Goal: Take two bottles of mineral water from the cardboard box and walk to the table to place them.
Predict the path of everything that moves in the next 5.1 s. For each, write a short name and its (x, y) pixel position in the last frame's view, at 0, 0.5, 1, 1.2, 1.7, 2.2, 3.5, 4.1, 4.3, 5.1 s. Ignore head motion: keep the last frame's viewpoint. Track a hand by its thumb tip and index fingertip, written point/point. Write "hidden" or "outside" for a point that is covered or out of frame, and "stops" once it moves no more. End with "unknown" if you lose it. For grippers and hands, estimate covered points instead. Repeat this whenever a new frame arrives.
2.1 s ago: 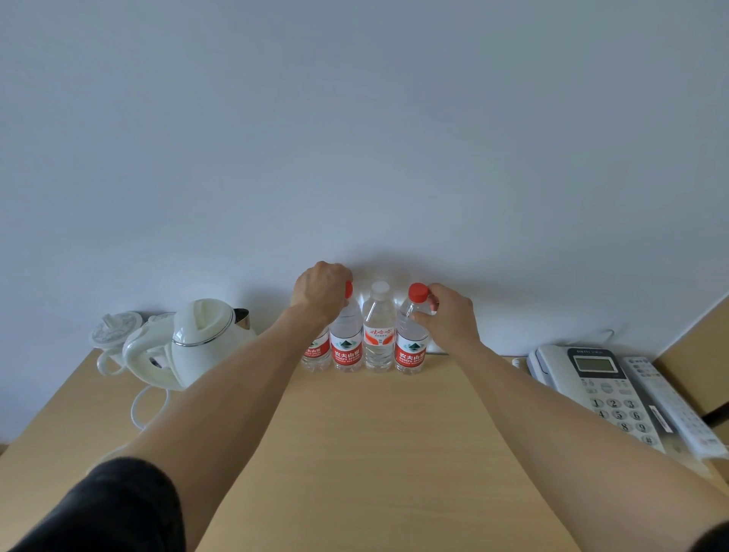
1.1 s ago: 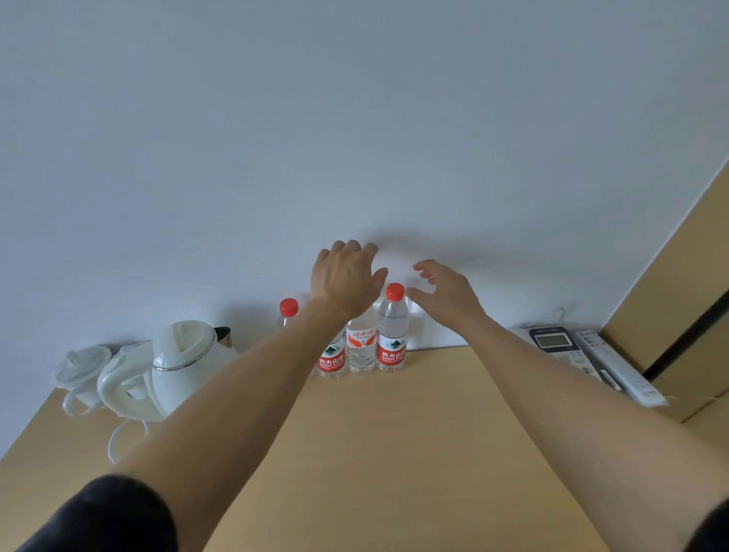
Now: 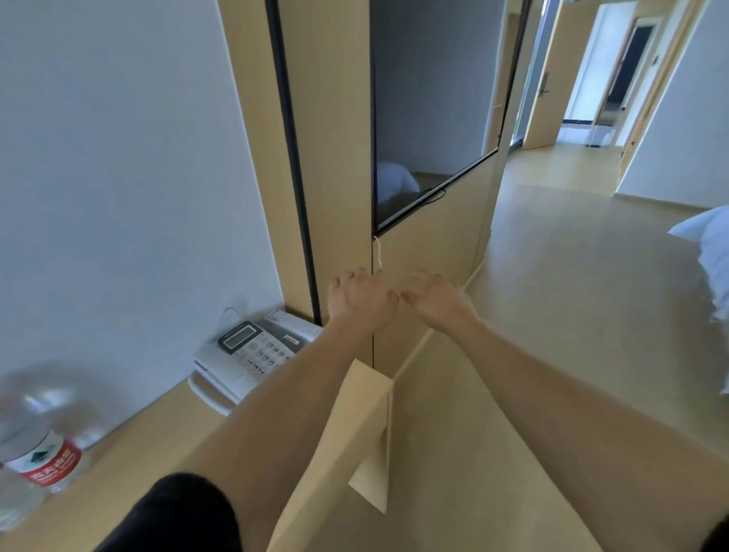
left hand: (390, 291)/(378, 283) (595, 301)/(580, 289) (629, 267)/(622, 257) (609, 243)/(604, 237) (622, 222)/(614, 217) (659, 190)/(650, 187) (657, 152)/(652, 152) (670, 138)/(665, 137) (670, 139)/(668, 139) (684, 127)/(685, 126)
right hand: (402, 290)/(412, 276) (644, 308)/(659, 300) (682, 280)/(701, 271) (660, 255)/(677, 247) (657, 230)/(671, 227) (694, 203)/(704, 202) (676, 159)/(686, 158) (682, 145)/(688, 145) (686, 144)/(694, 144) (694, 129)/(705, 128)

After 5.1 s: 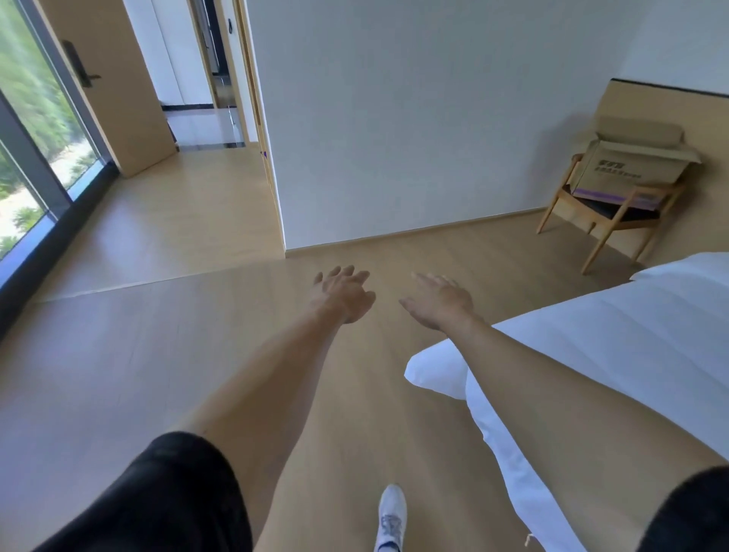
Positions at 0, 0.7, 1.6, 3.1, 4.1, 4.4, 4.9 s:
left hand: (370, 289)/(365, 270) (390, 189)/(387, 184) (461, 154)/(465, 153) (604, 129)/(607, 128) (660, 128)/(659, 127) (660, 130)/(659, 130) (643, 134)/(638, 137)
right hand: (401, 296)/(416, 273) (400, 196)/(411, 187) (472, 162)/(486, 160) (608, 134)/(619, 138) (672, 129)/(679, 129) (676, 129)/(682, 129) (664, 135)/(668, 135)

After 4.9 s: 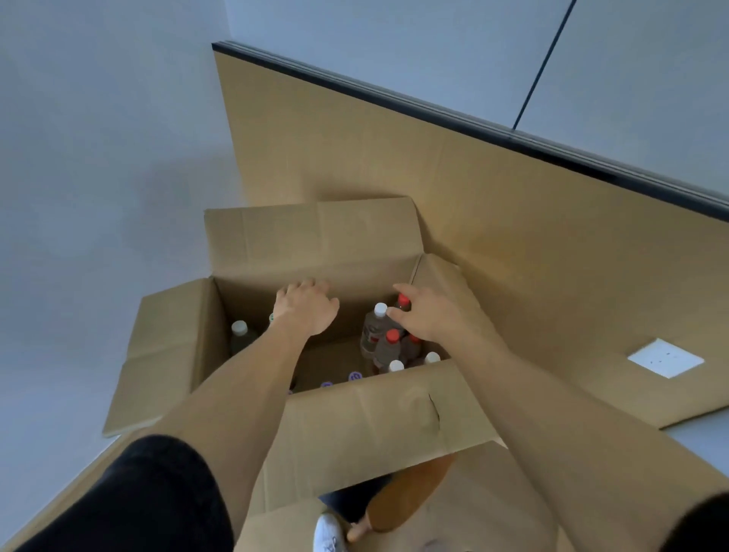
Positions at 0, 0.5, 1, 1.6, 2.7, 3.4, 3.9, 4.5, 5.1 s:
green-label water bottle with white cap: (284, 361) (284, 361) (284, 361) (294, 359) (319, 350) (317, 332) (312, 283) (297, 282) (249, 393)
red-label water bottle with red cap: (388, 348) (388, 348) (388, 348) (381, 346) (352, 349) (349, 328) (350, 284) (338, 272) (291, 346)
left hand: (332, 297)/(324, 291) (298, 306)/(293, 294) (295, 351)/(287, 336) (283, 358)/(287, 351) (321, 371)/(316, 343) (321, 348)/(314, 329) (317, 270)/(315, 278) (295, 258)/(304, 269) (234, 342)/(222, 350)
right hand: (389, 306)/(396, 283) (371, 302)/(375, 287) (382, 331)/(378, 320) (387, 333)/(376, 333) (355, 362)/(347, 338) (348, 340)/(344, 322) (344, 260)/(339, 270) (320, 230)/(306, 256) (247, 315)/(236, 333)

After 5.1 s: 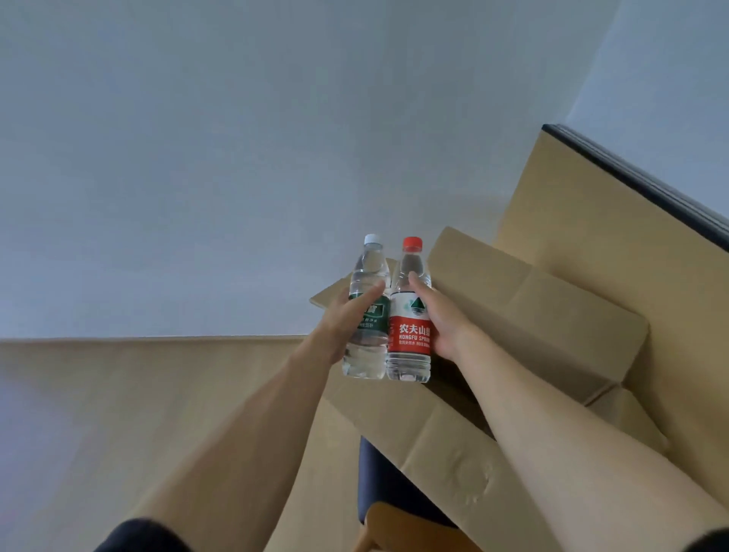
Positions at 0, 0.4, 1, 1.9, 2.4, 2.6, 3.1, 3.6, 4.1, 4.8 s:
green-label water bottle with white cap: (368, 311) (202, 339) outside outside outside outside hidden hidden hidden hidden
red-label water bottle with red cap: (410, 313) (249, 328) outside outside outside outside outside hidden hidden hidden
left hand: (384, 282)/(379, 289) (209, 308)/(212, 316) outside outside outside outside unknown
right hand: (403, 277)/(393, 289) (227, 293)/(226, 313) outside outside outside outside unknown

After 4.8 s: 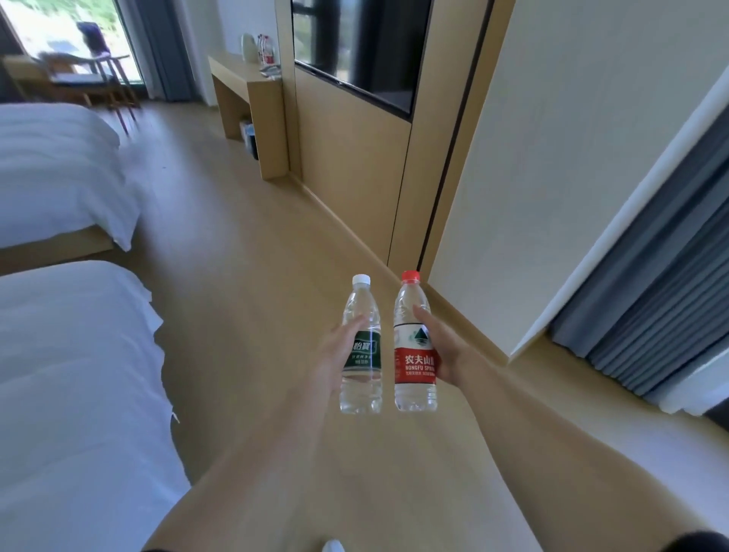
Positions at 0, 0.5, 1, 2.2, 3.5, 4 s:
green-label water bottle with white cap: (361, 346) (309, 260) (283, 194) (232, 134) (200, 87) (190, 80)
red-label water bottle with red cap: (415, 344) (349, 257) (316, 190) (253, 132) (217, 86) (206, 79)
left hand: (375, 316)/(373, 333) (315, 233)/(308, 250) (285, 171)/(282, 187) (232, 117)/(232, 131) (200, 74)/(201, 86) (190, 69)/(193, 79)
right hand: (406, 308)/(395, 327) (338, 233)/(335, 251) (305, 169)/(301, 189) (243, 117)/(243, 131) (208, 73)/(210, 87) (198, 66)/(201, 80)

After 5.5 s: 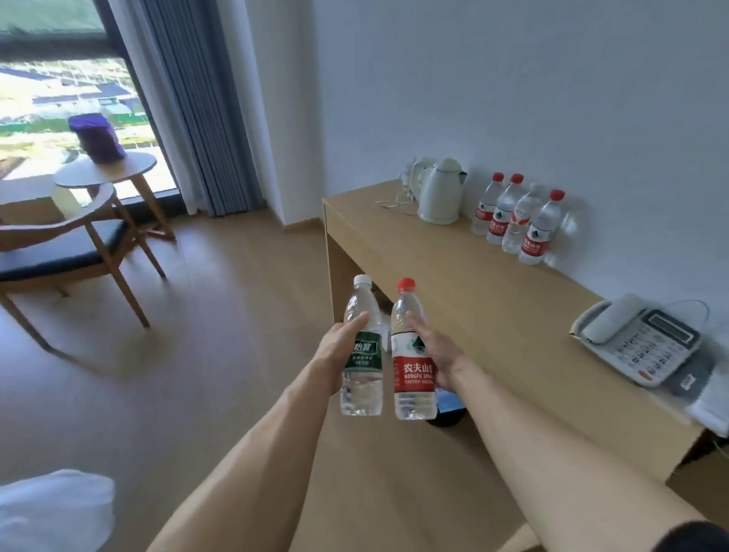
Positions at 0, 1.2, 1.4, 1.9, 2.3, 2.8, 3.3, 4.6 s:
green-label water bottle with white cap: (362, 348) (495, 247) (519, 241) (546, 243) (551, 244) (552, 238) (552, 237) (563, 231)
red-label water bottle with red cap: (412, 352) (521, 255) (549, 258) (577, 260) stops
left hand: (372, 318)/(367, 330) (509, 233)/(499, 240) (534, 232)/(530, 231) (544, 248)/(554, 237) (547, 251)/(559, 237) (559, 235)/(569, 219) (576, 222)/(582, 211) (586, 213)/(587, 202)
right hand: (399, 316)/(390, 336) (518, 230)/(513, 244) (547, 232)/(549, 247) (563, 254)/(586, 254) (562, 257)/(585, 254) (563, 255)/(587, 249) (568, 247)/(593, 245) (567, 251)/(593, 244)

